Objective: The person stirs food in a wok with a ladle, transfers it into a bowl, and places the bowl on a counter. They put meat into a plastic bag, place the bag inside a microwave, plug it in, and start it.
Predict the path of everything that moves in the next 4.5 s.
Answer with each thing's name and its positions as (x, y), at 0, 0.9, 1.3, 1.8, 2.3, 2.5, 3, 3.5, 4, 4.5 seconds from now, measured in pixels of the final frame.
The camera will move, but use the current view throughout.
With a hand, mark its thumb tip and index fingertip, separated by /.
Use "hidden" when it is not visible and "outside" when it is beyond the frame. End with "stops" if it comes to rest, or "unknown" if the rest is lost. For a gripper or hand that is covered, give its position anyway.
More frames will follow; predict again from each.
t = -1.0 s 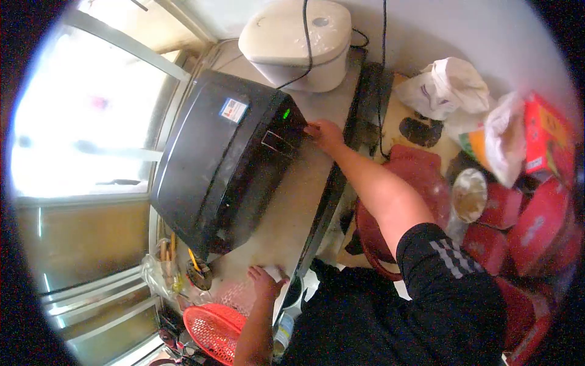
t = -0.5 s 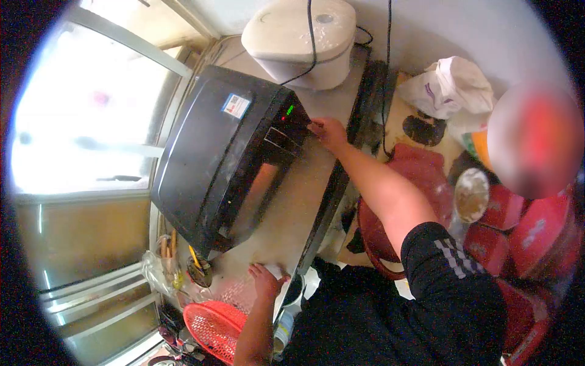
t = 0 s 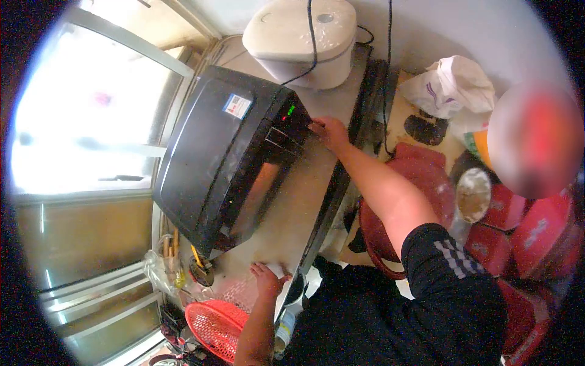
right hand: (308, 126)/(311, 121) (310, 128)/(313, 126) (308, 126)/(312, 124) (309, 127)/(312, 122) (323, 150)/(325, 143) (311, 243)/(319, 240) (328, 325)/(326, 319) (309, 357)/(306, 351) (300, 365)/(298, 362) outside/(324, 364)

